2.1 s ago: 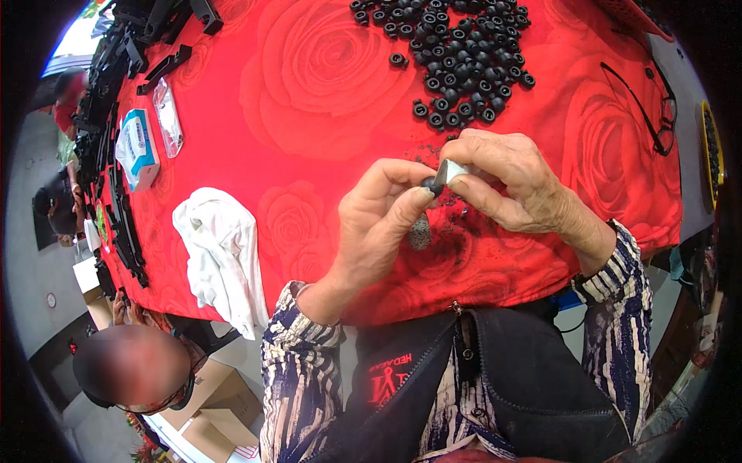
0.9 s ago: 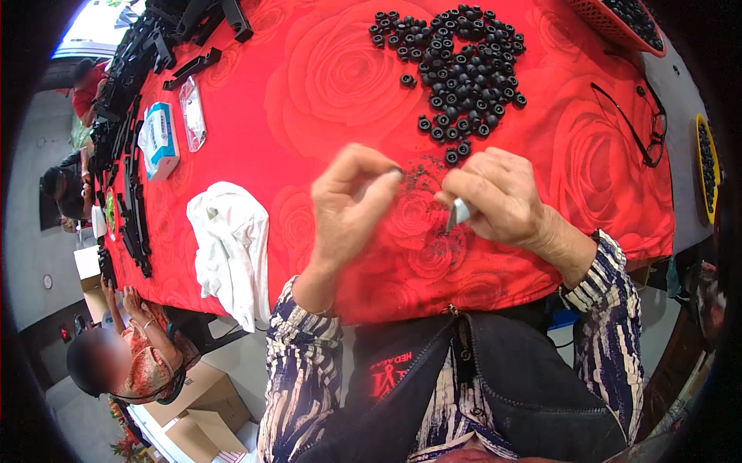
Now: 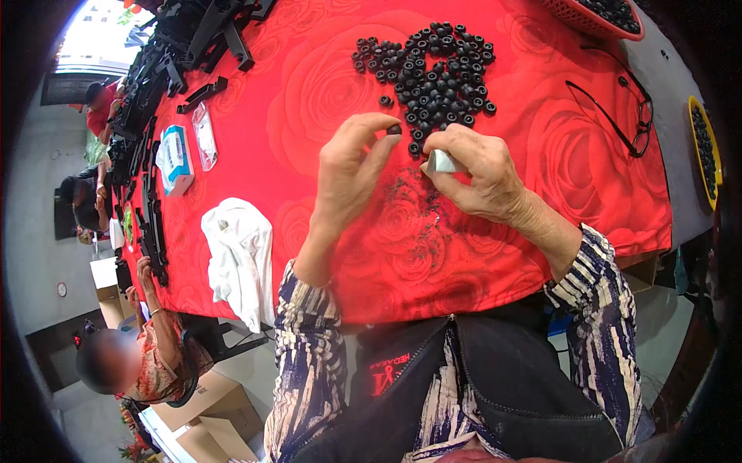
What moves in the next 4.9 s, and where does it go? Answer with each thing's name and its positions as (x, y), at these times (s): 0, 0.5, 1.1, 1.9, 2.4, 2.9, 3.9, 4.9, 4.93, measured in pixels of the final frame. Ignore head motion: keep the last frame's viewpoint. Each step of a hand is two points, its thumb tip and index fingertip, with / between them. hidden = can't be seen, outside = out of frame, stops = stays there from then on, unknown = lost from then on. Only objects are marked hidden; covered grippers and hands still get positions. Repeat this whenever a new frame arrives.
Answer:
metal scraping blade: (439, 162) (436, 180) (453, 225) (432, 169) (429, 174) (429, 176) (441, 187) (454, 225) (456, 213)
tool with speckled gray wrapped end: hidden (403, 226) (401, 244) (401, 226) (402, 230) (402, 230) (399, 226) (411, 240) (410, 239)
small black plastic cap: (394, 130) (416, 181) (421, 204) (410, 183) (414, 186) (416, 187) (399, 176) (423, 193) (423, 194)
left hand: (399, 140)/(397, 123) (406, 180)/(419, 170) (412, 203)/(430, 194) (403, 191)/(412, 175) (406, 193)/(417, 177) (406, 194)/(418, 180) (390, 176)/(409, 168) (409, 191)/(426, 182) (408, 191)/(424, 181)
right hand: (431, 175)/(432, 152) (432, 187)/(417, 164) (425, 221)/(423, 195) (435, 183)/(430, 157) (436, 184)/(426, 161) (434, 188)/(427, 165) (444, 203)/(435, 181) (429, 200)/(428, 185) (433, 199)/(429, 177)

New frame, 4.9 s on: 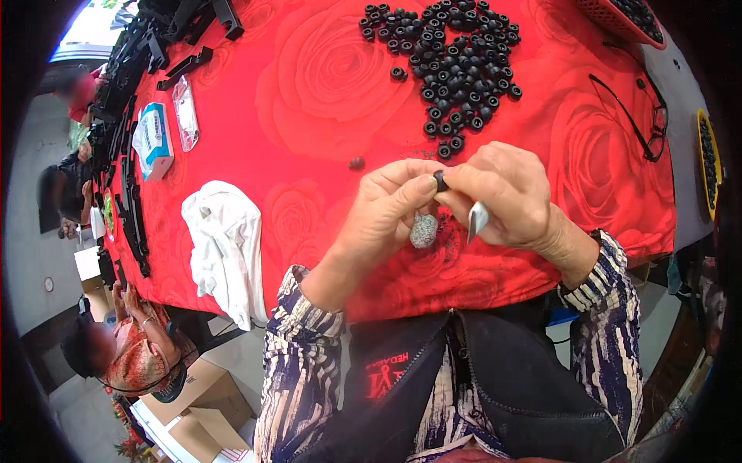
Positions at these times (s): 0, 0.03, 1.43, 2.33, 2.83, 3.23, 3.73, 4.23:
metal scraping blade: (477, 219) (480, 206) (440, 201) (427, 120) (423, 131) (418, 152) (457, 153) (473, 187)
tool with speckled gray wrapped end: (423, 231) (423, 231) (399, 204) hidden hidden (394, 198) (422, 209) (422, 219)
small black plastic cap: (441, 181) (441, 182) (399, 153) hidden hidden hidden (353, 154) (353, 154)
small black plastic cap: (431, 128) (431, 128) (431, 128) hidden hidden hidden hidden (448, 174)
left hand: (424, 177)/(441, 167) (422, 177)/(440, 167) (396, 162)/(407, 146) (408, 128)/(396, 120) (403, 136)/(396, 121) (385, 153)/(395, 131) (424, 158)/(440, 155) (432, 171)/(450, 162)
right hand: (448, 189)/(451, 173) (452, 188)/(453, 164) (454, 199)/(442, 187) (443, 129)/(442, 117) (427, 147)/(429, 126) (421, 172)/(421, 140) (445, 175)/(443, 149) (454, 185)/(453, 164)

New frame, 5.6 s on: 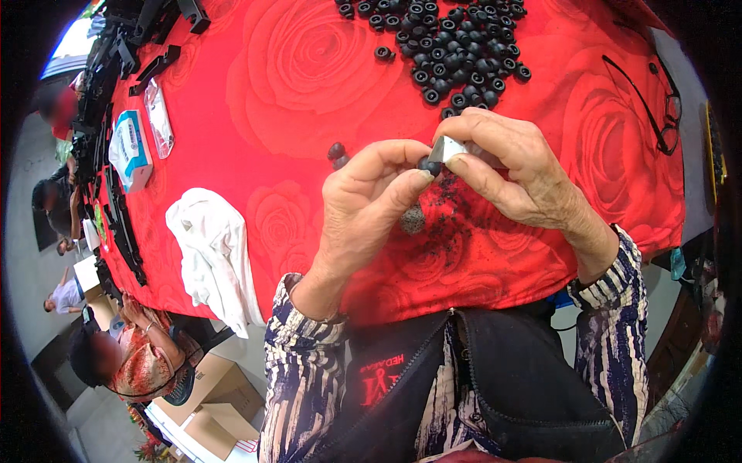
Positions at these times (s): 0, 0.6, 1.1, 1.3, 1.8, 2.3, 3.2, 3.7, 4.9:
metal scraping blade: (446, 149) (452, 164) (459, 146) (449, 146) (445, 154) (448, 156) (448, 154) (455, 168) (461, 202)
tool with speckled gray wrapped end: (413, 220) (417, 231) (396, 213) (402, 218) (406, 221) (410, 224) (411, 226) (417, 234) (419, 237)
small black plastic cap: (430, 167) (441, 183) (407, 156) (416, 165) (424, 170) (432, 175) (433, 175) (442, 186) (444, 181)
left hand: (422, 178)/(425, 149) (427, 186)/(436, 166) (392, 162)/(404, 143) (405, 172)/(413, 152) unknown
right hand: (455, 161)/(445, 134) (462, 172)/(449, 151) (466, 167)/(454, 147) (457, 155)/(447, 135) (455, 164)/(444, 142) (460, 166)/(450, 149) (459, 165)/(449, 147) (469, 177)/(455, 159) (452, 191)/(439, 166)

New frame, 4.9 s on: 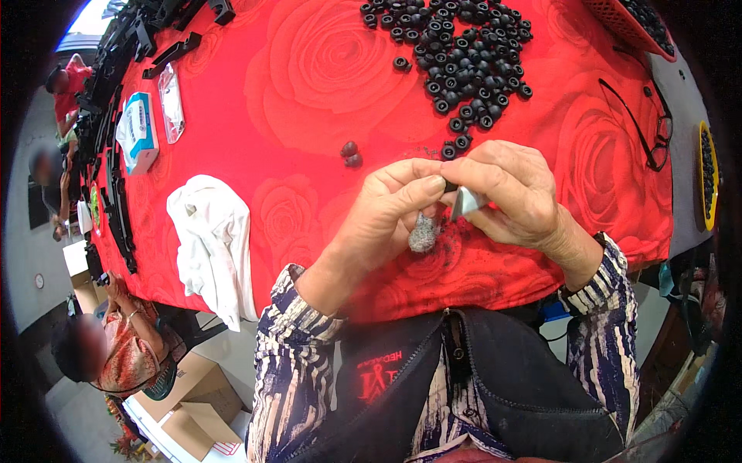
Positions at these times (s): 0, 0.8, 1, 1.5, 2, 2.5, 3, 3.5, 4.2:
metal scraping blade: (464, 203) (486, 191) (475, 207) (488, 169) (455, 160) (452, 164) (461, 162) (453, 156) (453, 158)
tool with speckled gray wrapped end: (422, 235) (416, 226) (412, 221) (393, 194) (418, 222) (417, 224) (409, 218) (411, 218) (419, 219)
small black plastic cap: (449, 184) (438, 176) (435, 175) (431, 171) (436, 176) (435, 178) (429, 171) (435, 171) (438, 174)
left hand: (433, 178)/(447, 168) (429, 190)/(428, 160) (435, 191)/(426, 166) (429, 183)/(422, 161) (433, 190)/(429, 164) (429, 187)/(428, 165) (422, 184)/(426, 162) (427, 185)/(428, 159) (429, 183)/(435, 162)
right hand: (455, 194)/(447, 168) (470, 191)/(454, 156) (462, 199)/(446, 159) (474, 194)/(462, 145) (464, 169)/(452, 148) (461, 171)/(451, 151) (466, 175)/(456, 155) (462, 168)/(452, 144) (463, 170)/(455, 147)

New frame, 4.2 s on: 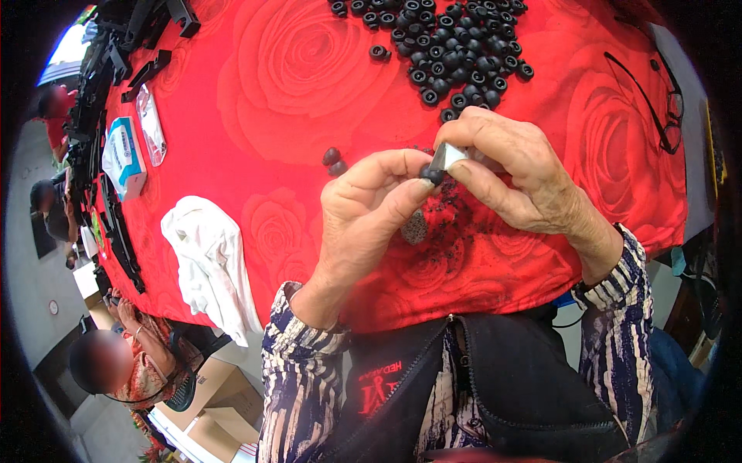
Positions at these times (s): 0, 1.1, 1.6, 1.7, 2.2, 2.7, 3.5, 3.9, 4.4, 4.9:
metal scraping blade: (446, 156) (451, 164) (448, 170) (461, 153) (469, 219) (464, 141) (448, 168) (475, 106) (461, 95) (456, 101)
tool with speckled gray wrapped end: (414, 227) (418, 234) (410, 222) (412, 226) (421, 248) (415, 236) (416, 231) (332, 185) hidden hidden
small black plastic cap: (431, 175) (438, 181) (414, 162) (420, 166) (437, 189) (429, 177) (428, 170) (360, 140) (333, 136) (308, 133)
left hand: (422, 187)/(427, 160) (428, 191)/(434, 165) (403, 173)/(411, 150) (410, 176)/(417, 154) (426, 185)/(445, 171) (414, 181)/(431, 163) (419, 183)/(425, 159) (362, 154)/(352, 133) (347, 137)/(330, 119) (423, 151)/(429, 128)
right hand: (459, 169)/(448, 143) (459, 177)/(449, 156) (453, 188)/(442, 166) (457, 181)/(446, 152) (448, 202)/(436, 173) (469, 158)/(457, 131) (457, 175)/(446, 151) (481, 116)/(469, 97) (465, 108)/(462, 86) (459, 113)/(458, 91)

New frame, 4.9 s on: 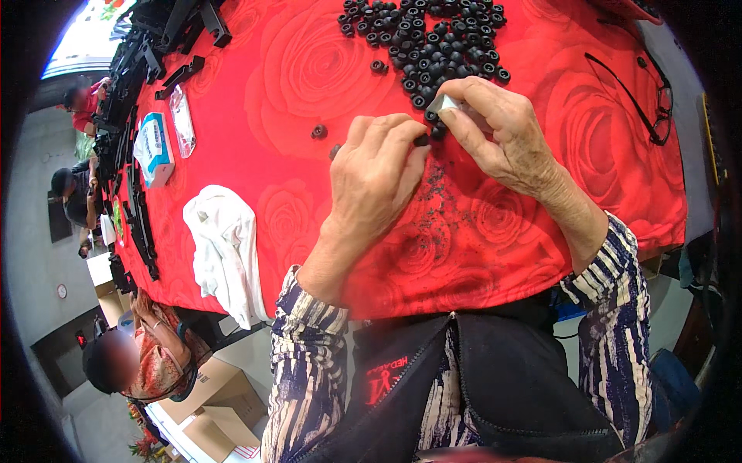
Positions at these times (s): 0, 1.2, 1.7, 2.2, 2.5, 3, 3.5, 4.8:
metal scraping blade: (442, 104) (446, 185) (444, 136) (434, 152) (434, 156) (437, 160) (445, 180) (437, 149)
tool with speckled gray wrapped end: hidden (405, 229) (405, 218) (407, 217) (408, 220) (410, 224) (383, 201) (407, 219)
small black plastic cap: (422, 139) (425, 177) (417, 166) (421, 167) (422, 170) (424, 173) (376, 144) (415, 167)
left hand: (417, 150)/(420, 129) (413, 177)/(428, 159) (409, 178)/(419, 155) (413, 177)/(423, 154) (412, 174)/(426, 158) (412, 174)/(430, 162) (368, 148)/(389, 138) (407, 170)/(423, 155)
right hand: (444, 114)/(444, 96) (444, 188)/(424, 161) (451, 155)/(440, 132) (447, 164)/(437, 142) (447, 166)/(436, 147) (449, 168)/(438, 152) (446, 189)/(438, 172) (446, 155)/(435, 135)

